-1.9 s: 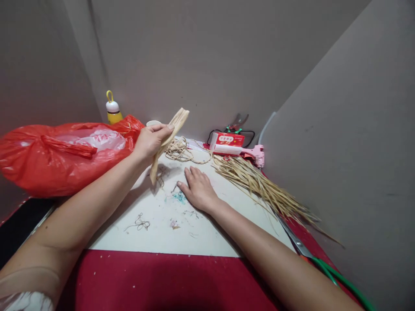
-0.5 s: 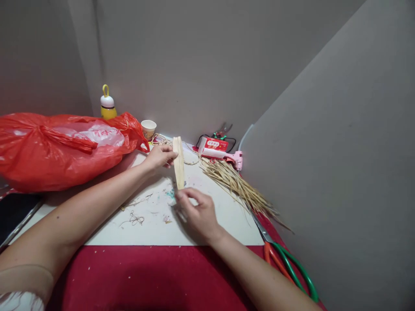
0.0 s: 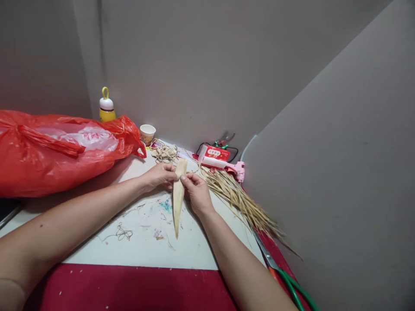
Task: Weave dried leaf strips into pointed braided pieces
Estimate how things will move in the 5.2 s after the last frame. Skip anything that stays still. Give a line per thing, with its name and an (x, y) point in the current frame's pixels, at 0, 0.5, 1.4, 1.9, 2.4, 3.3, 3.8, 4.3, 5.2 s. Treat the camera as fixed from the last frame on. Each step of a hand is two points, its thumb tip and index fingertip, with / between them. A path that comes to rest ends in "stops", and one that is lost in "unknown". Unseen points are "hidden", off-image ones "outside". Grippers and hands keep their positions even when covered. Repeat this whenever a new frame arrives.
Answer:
pale dried corn husk: (178, 194) (177, 193) (173, 199) (174, 198) (174, 198) (162, 197) (170, 194) (169, 188) (165, 190)
left hand: (180, 179)/(176, 177) (183, 178)/(180, 175) (182, 175)/(179, 177) (184, 175)/(180, 177) (184, 174)/(178, 175) (179, 177)/(182, 172) (180, 170)/(184, 159) (182, 178)/(182, 174) (183, 179)/(184, 181)

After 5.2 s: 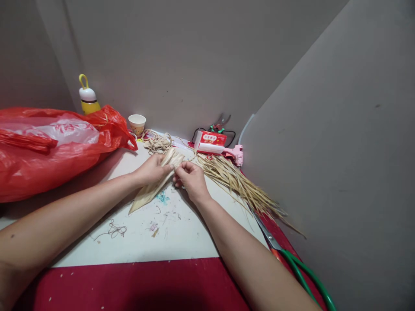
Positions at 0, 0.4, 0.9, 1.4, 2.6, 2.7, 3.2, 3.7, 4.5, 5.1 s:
left hand: (176, 168)/(177, 170) (176, 167)/(179, 166) (175, 162)/(173, 163) (170, 155)/(172, 151) (171, 162)/(168, 159) (173, 163)/(171, 160) (177, 172)/(179, 170) stops
right hand: (173, 168)/(177, 171) (175, 168)/(180, 170) (169, 168)/(174, 172) (171, 164)/(174, 169) (241, 172)/(242, 174) (233, 168)/(233, 169) (175, 168)/(181, 171) stops

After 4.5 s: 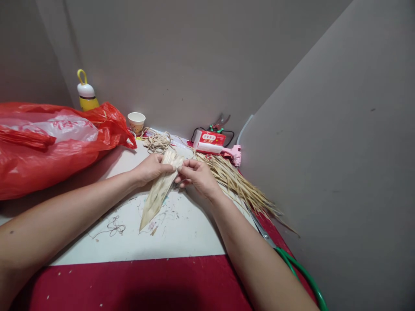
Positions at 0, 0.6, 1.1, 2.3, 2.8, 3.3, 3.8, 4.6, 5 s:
pale dried corn husk: (160, 187) (161, 188) (163, 186) (154, 172) (156, 186) (156, 187) (157, 187) (159, 178) (157, 176)
narrow corn husk strip: hidden hidden hidden hidden (182, 184) (174, 184) (173, 183) (176, 177) (203, 164)
left hand: (176, 172)/(176, 171) (178, 173)/(177, 171) (179, 170)/(176, 169) (164, 150)/(159, 152) (184, 166)/(172, 167) (182, 169)/(171, 170) (181, 170)/(172, 169) (179, 159)/(176, 165) (171, 157)/(166, 159)

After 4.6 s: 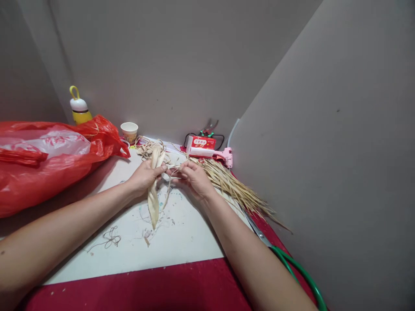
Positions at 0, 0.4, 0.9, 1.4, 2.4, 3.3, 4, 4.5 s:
pale dried corn husk: (153, 186) (151, 184) (153, 183) (151, 188) (157, 194) (159, 198) (159, 194) (161, 192)
narrow corn husk strip: (169, 184) (194, 170) (176, 184) (178, 189) hidden hidden hidden hidden
left hand: (171, 166)/(169, 172) (164, 165)/(159, 167) (173, 168)/(165, 169) (174, 169)/(165, 173) (174, 178)/(171, 172) (171, 181)/(171, 180) (171, 176)/(171, 174) (170, 173)/(169, 171)
right hand: (176, 168)/(182, 170) (204, 158)/(203, 157) (172, 168)/(177, 169) (168, 176)/(169, 174) (166, 172)/(171, 176) (167, 177)/(173, 180) (171, 175)/(176, 177) (164, 178)/(172, 180)

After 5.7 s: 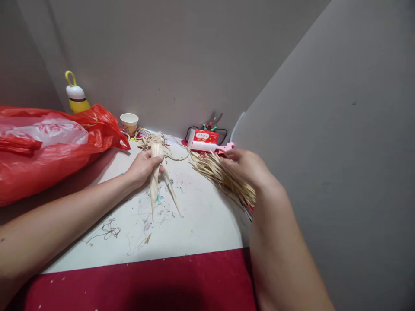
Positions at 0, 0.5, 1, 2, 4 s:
pale dried corn husk: (156, 175) (157, 179) (148, 178) (149, 180) (147, 176)
narrow corn husk strip: (170, 187) (170, 191) (172, 190) (168, 190) (214, 162)
left hand: (165, 158)/(161, 159) (175, 164)/(170, 164) (172, 157)/(162, 160) (171, 171)/(171, 174) (165, 161)/(161, 159)
right hand: (217, 159)/(219, 158) (166, 169)/(173, 173) (174, 166)/(177, 169) (167, 170)/(175, 173) (233, 157)/(235, 158)

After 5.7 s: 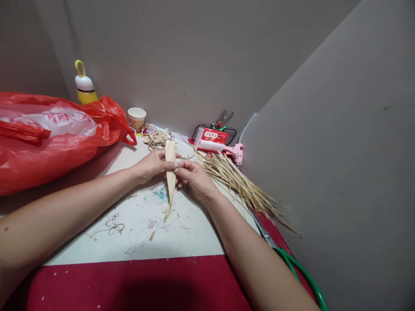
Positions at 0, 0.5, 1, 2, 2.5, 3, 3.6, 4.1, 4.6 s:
pale dried corn husk: (171, 178) (172, 178) (172, 181) (166, 190) (170, 190) (171, 184) (169, 186) (171, 185) (179, 182)
left hand: (182, 166)/(180, 159) (178, 168)/(178, 163) (178, 169)/(175, 166) (178, 166)/(172, 169) (181, 165)/(177, 168) (180, 161)/(177, 162) (181, 165)/(180, 167) (182, 166)/(180, 166) (182, 169)/(184, 169)
right hand: (172, 169)/(177, 172) (178, 164)/(181, 166) (178, 163)/(182, 163) (176, 166)/(179, 170) (179, 166)/(183, 170) (175, 165)/(176, 170) (173, 165)/(176, 172) (175, 164)/(177, 170) (182, 164)/(183, 169)

